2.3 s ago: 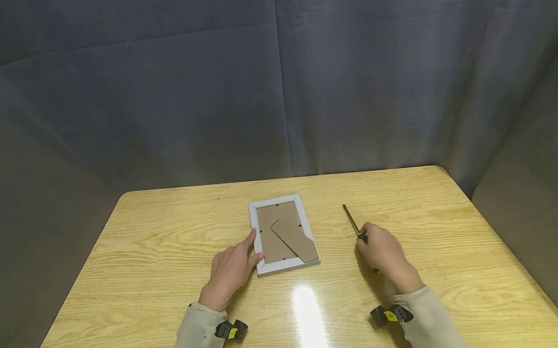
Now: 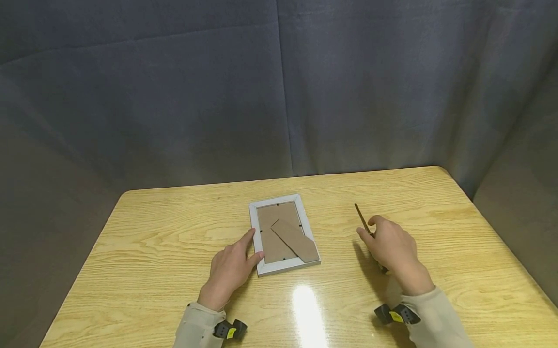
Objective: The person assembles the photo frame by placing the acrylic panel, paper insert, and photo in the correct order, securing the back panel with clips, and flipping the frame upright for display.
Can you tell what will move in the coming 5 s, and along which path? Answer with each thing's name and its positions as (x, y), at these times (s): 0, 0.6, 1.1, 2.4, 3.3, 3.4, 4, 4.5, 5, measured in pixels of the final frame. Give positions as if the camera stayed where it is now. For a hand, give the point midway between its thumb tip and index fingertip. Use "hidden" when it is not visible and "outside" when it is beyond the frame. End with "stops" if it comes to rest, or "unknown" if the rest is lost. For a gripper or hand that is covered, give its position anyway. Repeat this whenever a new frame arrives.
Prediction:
gray photo frame: (284, 234) (284, 234) (284, 234) (284, 224) (287, 197) (288, 196) (285, 199) (284, 199) (279, 206)
left hand: (261, 236) (259, 235) (258, 236) (265, 223) (278, 210) (282, 211) (294, 221) (300, 224) (301, 226)
right hand: (360, 224) (332, 232) (312, 233) (305, 240) (289, 203) (287, 200) (294, 203) (298, 203) (301, 203)

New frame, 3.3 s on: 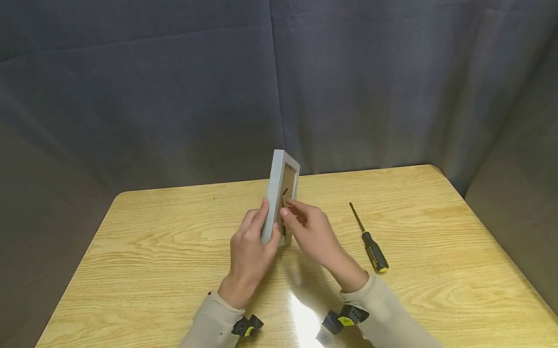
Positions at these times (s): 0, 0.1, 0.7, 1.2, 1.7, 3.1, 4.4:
gray photo frame: (282, 196) (284, 195) (281, 198) (279, 198) (275, 205) (285, 241) (289, 242)
left hand: (273, 210) (278, 211) (289, 220) (295, 223) (297, 225) (258, 221) (262, 222)
right hand: (284, 203) (282, 200) (290, 202) (294, 203) (296, 202) (305, 224) (313, 226)

